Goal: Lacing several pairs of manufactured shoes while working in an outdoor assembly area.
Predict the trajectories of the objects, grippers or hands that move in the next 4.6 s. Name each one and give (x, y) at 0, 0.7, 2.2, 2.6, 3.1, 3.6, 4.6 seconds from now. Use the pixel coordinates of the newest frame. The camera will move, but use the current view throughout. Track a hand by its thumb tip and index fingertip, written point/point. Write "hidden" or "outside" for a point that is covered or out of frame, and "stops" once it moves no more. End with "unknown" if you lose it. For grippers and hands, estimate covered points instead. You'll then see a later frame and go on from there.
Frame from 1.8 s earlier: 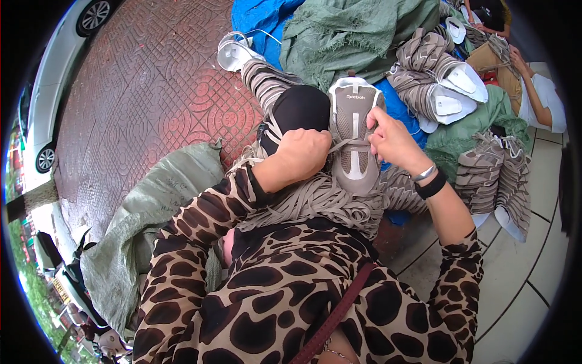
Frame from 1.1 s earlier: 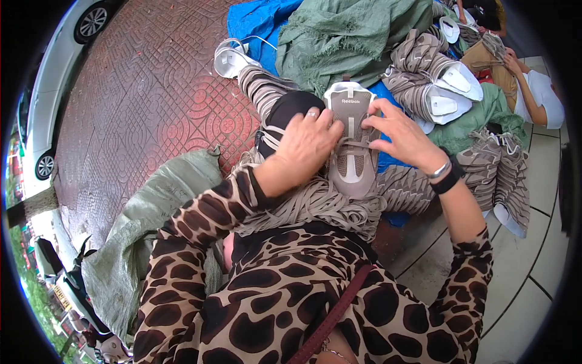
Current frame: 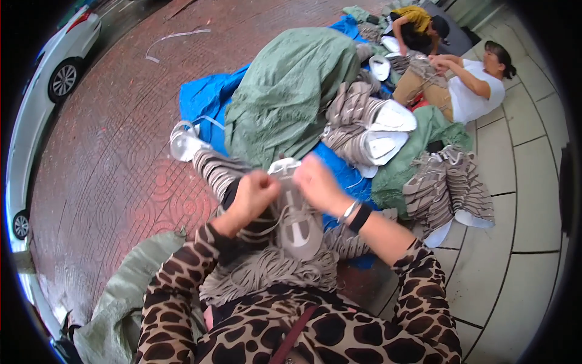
taupe flat shoelace: (291, 213) (295, 212) (299, 212) (307, 207) (312, 177) (295, 210) (306, 194)
left hand: (278, 185)/(274, 188) (258, 46)/(263, 54) (283, 218)/(282, 212) (295, 223)/(295, 211) (307, 202)/(306, 198) (301, 256)/(312, 239) (305, 214)/(300, 212)
right hand: (300, 172)/(303, 171) (294, 50)/(286, 58) (308, 50)/(304, 63) (307, 54)/(302, 65) (312, 50)/(306, 63) (297, 39)/(294, 55) (314, 44)/(312, 55)

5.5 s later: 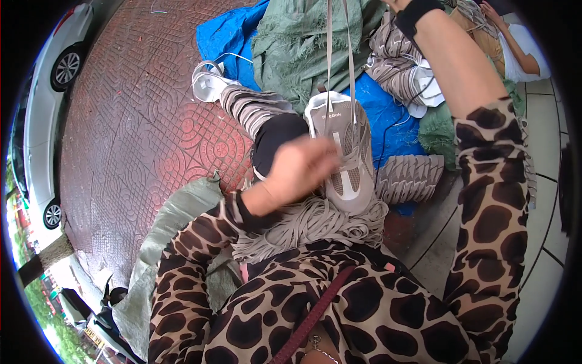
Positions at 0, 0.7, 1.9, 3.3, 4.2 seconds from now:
taupe Reebok shoe upper: (342, 152) (344, 151) (343, 163) (356, 154) (358, 152)
left hand: (336, 163)/(338, 147) (273, 92)/(299, 108) (95, 182)/(95, 185) (330, 140)/(321, 140) (330, 154)/(324, 157)
right hand: outside (356, 141)/(353, 139) (549, 189)/(548, 183) (375, 144)/(384, 152) (379, 144)/(387, 152)

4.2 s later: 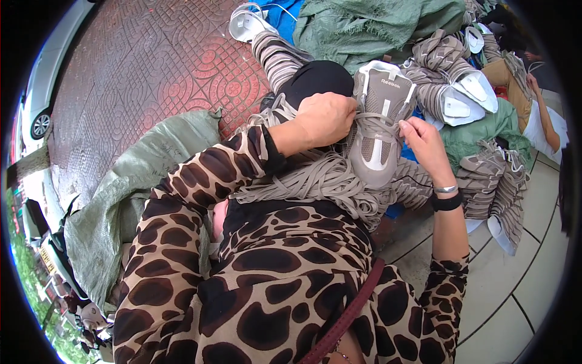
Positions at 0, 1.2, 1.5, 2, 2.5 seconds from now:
left hand: (354, 114)/(346, 116) (381, 85)/(376, 84) (398, 35)/(390, 32) unknown
right hand: (402, 124)/(405, 137) (407, 82)/(407, 81) (400, 25)/(393, 31) outside (417, 9)/(412, 22)

